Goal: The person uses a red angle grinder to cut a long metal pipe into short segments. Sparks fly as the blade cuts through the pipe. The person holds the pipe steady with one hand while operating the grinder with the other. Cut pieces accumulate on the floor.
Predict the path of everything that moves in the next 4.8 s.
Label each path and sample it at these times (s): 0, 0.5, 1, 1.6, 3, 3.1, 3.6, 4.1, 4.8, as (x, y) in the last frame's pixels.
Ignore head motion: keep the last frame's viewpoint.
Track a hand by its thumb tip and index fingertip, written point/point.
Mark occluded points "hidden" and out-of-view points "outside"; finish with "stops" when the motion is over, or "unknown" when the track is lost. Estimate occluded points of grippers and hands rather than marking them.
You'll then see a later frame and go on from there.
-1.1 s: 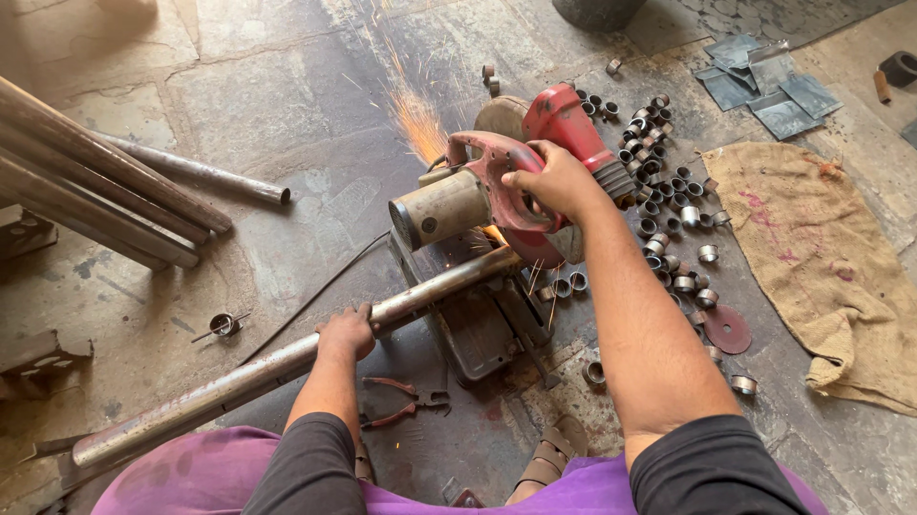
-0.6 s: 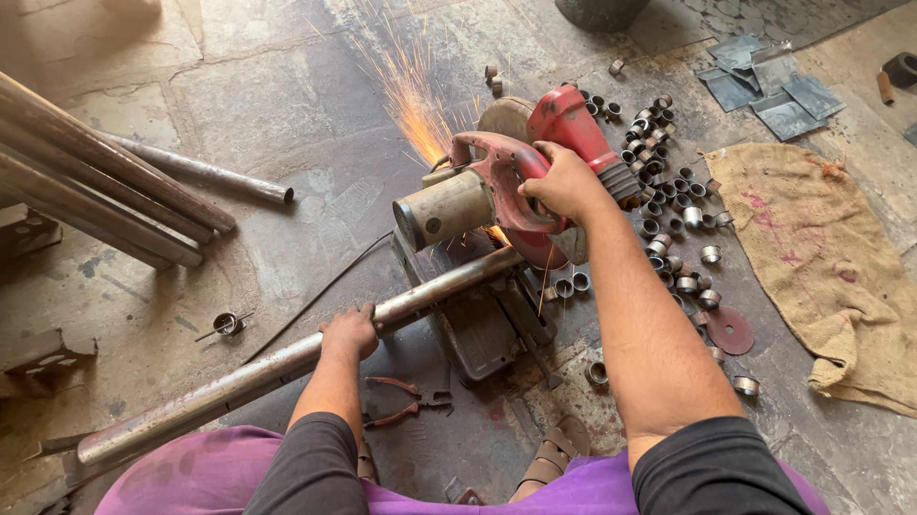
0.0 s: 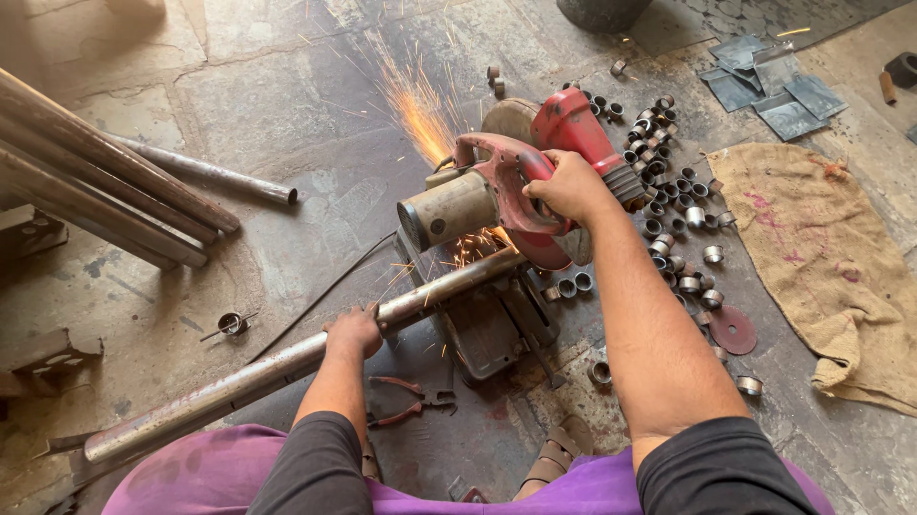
red cut-off grinder saw: (512, 182) (511, 182) (512, 185) (514, 188) (520, 200) (519, 202) (521, 207) (523, 211) (525, 215)
right hand: (528, 192)/(528, 171) (528, 196)/(529, 176) (530, 199)/(530, 178) (534, 206)/(533, 179) (541, 224)/(540, 192) (543, 226)/(542, 192) (544, 231)/(543, 198) (546, 238)/(546, 205) (547, 246)/(548, 211)

